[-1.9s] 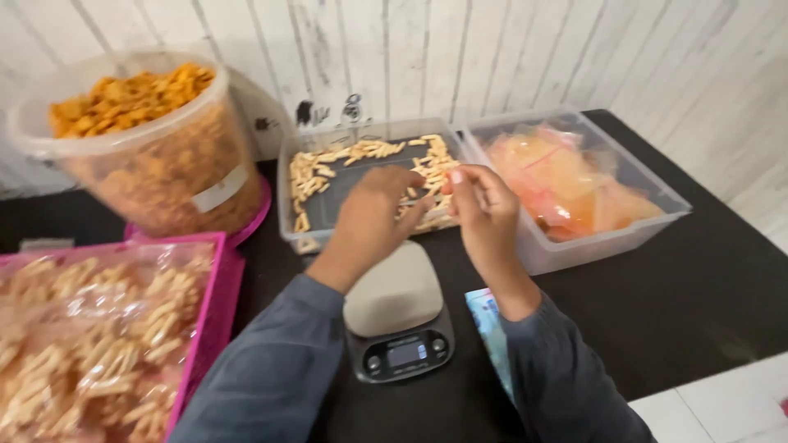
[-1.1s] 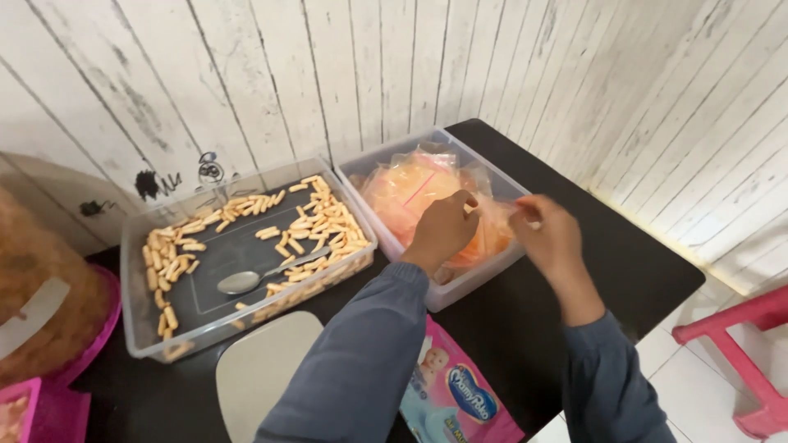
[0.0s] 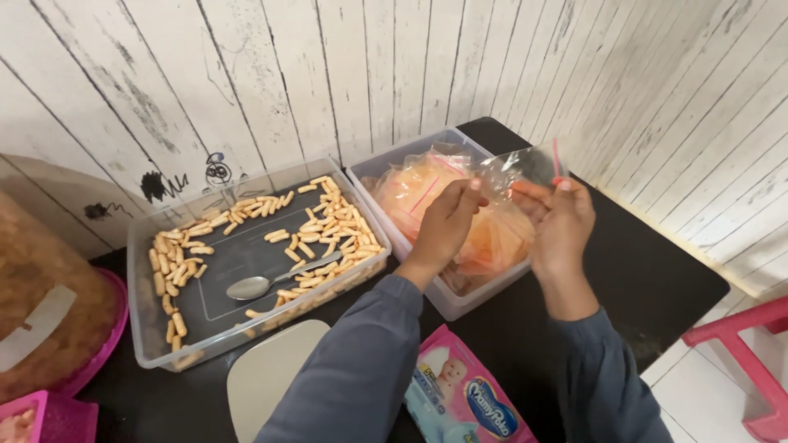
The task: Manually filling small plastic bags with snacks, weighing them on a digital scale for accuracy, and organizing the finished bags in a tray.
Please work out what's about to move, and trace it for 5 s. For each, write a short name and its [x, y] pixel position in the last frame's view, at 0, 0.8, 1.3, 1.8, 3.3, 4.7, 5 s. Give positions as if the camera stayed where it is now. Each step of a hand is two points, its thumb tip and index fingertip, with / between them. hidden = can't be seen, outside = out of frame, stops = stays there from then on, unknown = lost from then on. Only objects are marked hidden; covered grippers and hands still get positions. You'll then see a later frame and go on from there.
small clear zip bag: [522, 170] [376, 225] [263, 239] [253, 237] [189, 256] [150, 252] [151, 254]
metal spoon: [281, 277] [281, 277] hidden hidden [290, 280] [243, 239] [262, 283]
left hand: [477, 182]/[483, 189] [316, 233]/[302, 208] [274, 264]/[263, 251] [261, 262]/[256, 265] [221, 267]/[175, 230] [173, 251]/[148, 234] [174, 252]/[146, 233]
right hand: [571, 184]/[560, 180] [374, 217]/[377, 212] [265, 242]/[276, 245] [277, 239]/[282, 232] [328, 267]/[325, 257] [258, 221]/[259, 224] [262, 251]/[263, 258]

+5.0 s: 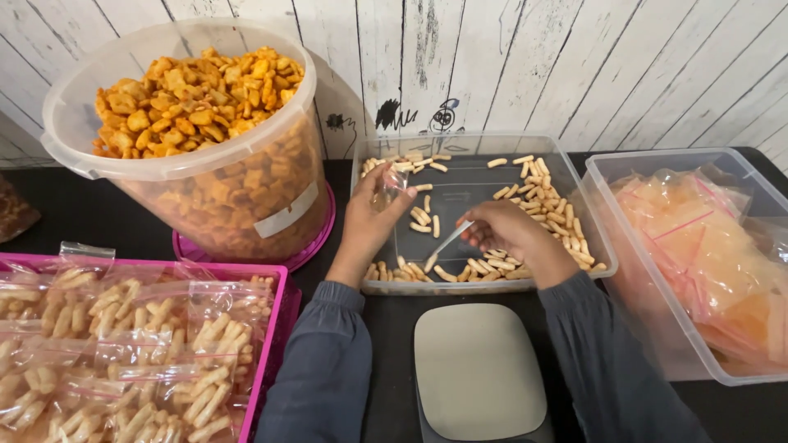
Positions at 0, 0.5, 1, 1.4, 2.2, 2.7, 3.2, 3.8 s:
small clear zip bag: [392, 185] [410, 198] [427, 216] [409, 198] [407, 195] [406, 199] [422, 220] [403, 203]
metal spoon: [446, 244] [507, 204] [486, 200] [504, 185] [441, 253] [490, 212] [478, 200] [498, 197]
left hand: [416, 191]/[389, 162] [431, 220]/[404, 171] [441, 239]/[427, 194] [431, 208]/[409, 169] [435, 208]/[398, 161] [426, 208]/[400, 168] [439, 242]/[426, 191] [419, 205]/[400, 178]
right hand: [465, 215]/[460, 222] [565, 178]/[551, 183] [536, 178]/[521, 177] [562, 173]/[548, 172] [475, 226]/[467, 230] [548, 182]/[535, 189] [522, 186]/[509, 184] [552, 178]/[537, 181]

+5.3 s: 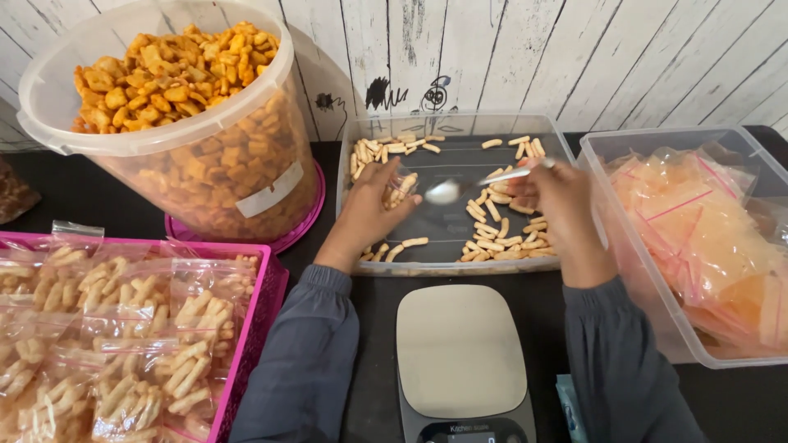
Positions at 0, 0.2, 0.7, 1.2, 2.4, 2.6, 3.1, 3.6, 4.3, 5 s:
small clear zip bag: [399, 190] [399, 189] [399, 190] [404, 198] [435, 203] [452, 205] [457, 292] [471, 314] [460, 316] [460, 316]
metal spoon: [486, 182] [458, 214] [463, 217] [484, 168] hidden hidden hidden hidden [468, 236] [468, 236]
left hand: [418, 207]/[398, 161] [416, 206]/[396, 160] [417, 205]/[395, 157] [421, 214]/[405, 167] [464, 198]/[440, 167] [485, 211]/[446, 175] [474, 269]/[457, 258] [470, 293]/[466, 280] [406, 298]/[400, 275] [345, 283]/[343, 276]
right hand: [534, 165]/[524, 166] [497, 186]/[489, 191] [508, 182]/[502, 191] [548, 148]/[533, 151] [454, 255]/[452, 200] [439, 246]/[446, 215] [479, 263]/[477, 249] [479, 271]/[488, 266] [489, 270]/[494, 252] [546, 266]/[539, 275]

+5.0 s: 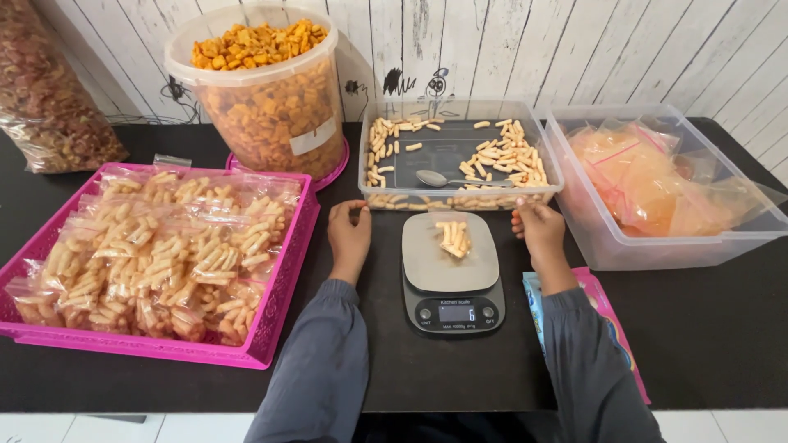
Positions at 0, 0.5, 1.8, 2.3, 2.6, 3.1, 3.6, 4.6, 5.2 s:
small clear zip bag: [453, 237] [453, 237] [454, 194] [463, 174] [458, 170] [313, 184] [96, 246] hidden hidden
left hand: [363, 210]/[362, 206] [375, 210]/[372, 203] [452, 179]/[453, 168] [444, 157]/[445, 150] [417, 149]/[416, 144] [289, 155]/[287, 150] [51, 232]/[66, 229] [120, 200]/[113, 182] [350, 136]/[355, 128]
right hand: [519, 202]/[515, 211] [518, 201]/[514, 210] [465, 172]/[468, 166] [487, 145]/[486, 143] [481, 138]/[481, 139] [344, 154]/[345, 154] [279, 195]/[281, 194] [283, 190]/[278, 184] [449, 156]/[453, 156]

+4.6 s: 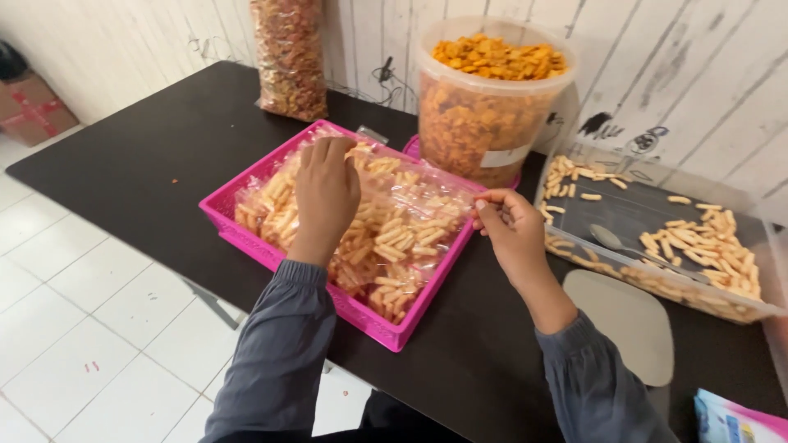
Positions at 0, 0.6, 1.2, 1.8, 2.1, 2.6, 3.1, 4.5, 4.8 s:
small clear zip bag: outside outside outside outside outside outside outside [610, 194] [613, 206]
left hand: [348, 162]/[352, 146] [581, 179]/[590, 173] outside outside outside outside outside [634, 214]/[627, 213] [635, 227]/[629, 225]
right hand: [481, 204]/[477, 197] [678, 236]/[681, 237] outside outside outside outside outside [615, 223]/[628, 196] [617, 233]/[618, 215]

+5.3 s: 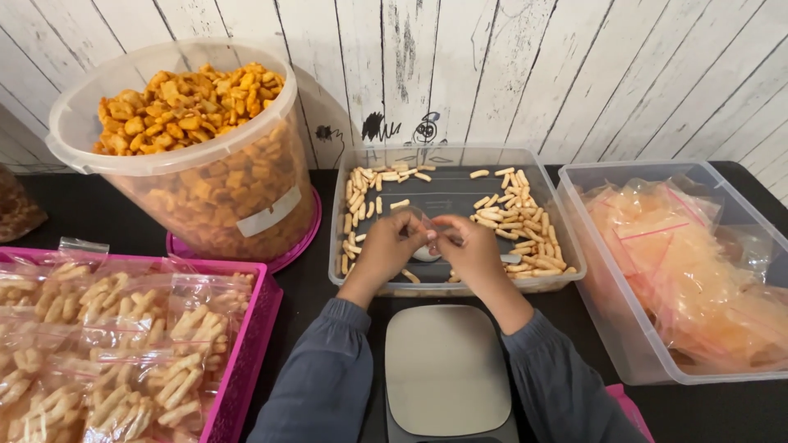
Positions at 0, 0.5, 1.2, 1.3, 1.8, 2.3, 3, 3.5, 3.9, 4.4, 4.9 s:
metal spoon: [433, 255] [433, 255] [433, 255] [433, 255] [433, 255] [433, 255] [451, 252] [445, 242] [442, 195] [408, 197] [412, 250]
small clear zip bag: [419, 225] [418, 209] [439, 201] [437, 204] [433, 215] [443, 232] [406, 214] [359, 202] [346, 192] [348, 196] [356, 197]
left hand: [435, 236]/[430, 236] [431, 230]/[422, 255] [443, 232]/[428, 236] [426, 216]/[402, 195] [447, 240]/[408, 175] [450, 258]/[449, 201] [421, 236]/[401, 185] [383, 207]/[361, 181] [357, 190]/[344, 173] [367, 196]/[349, 177] [377, 203]/[355, 180]
right hand: [437, 241]/[429, 222] [441, 235]/[435, 223] [467, 215]/[459, 204] [468, 217]/[460, 202] [470, 216]/[462, 202] [449, 226]/[437, 214] [469, 239]/[476, 229] [476, 252]/[473, 244] [461, 204]/[459, 205] [414, 195]/[411, 190] [438, 247]/[436, 241]

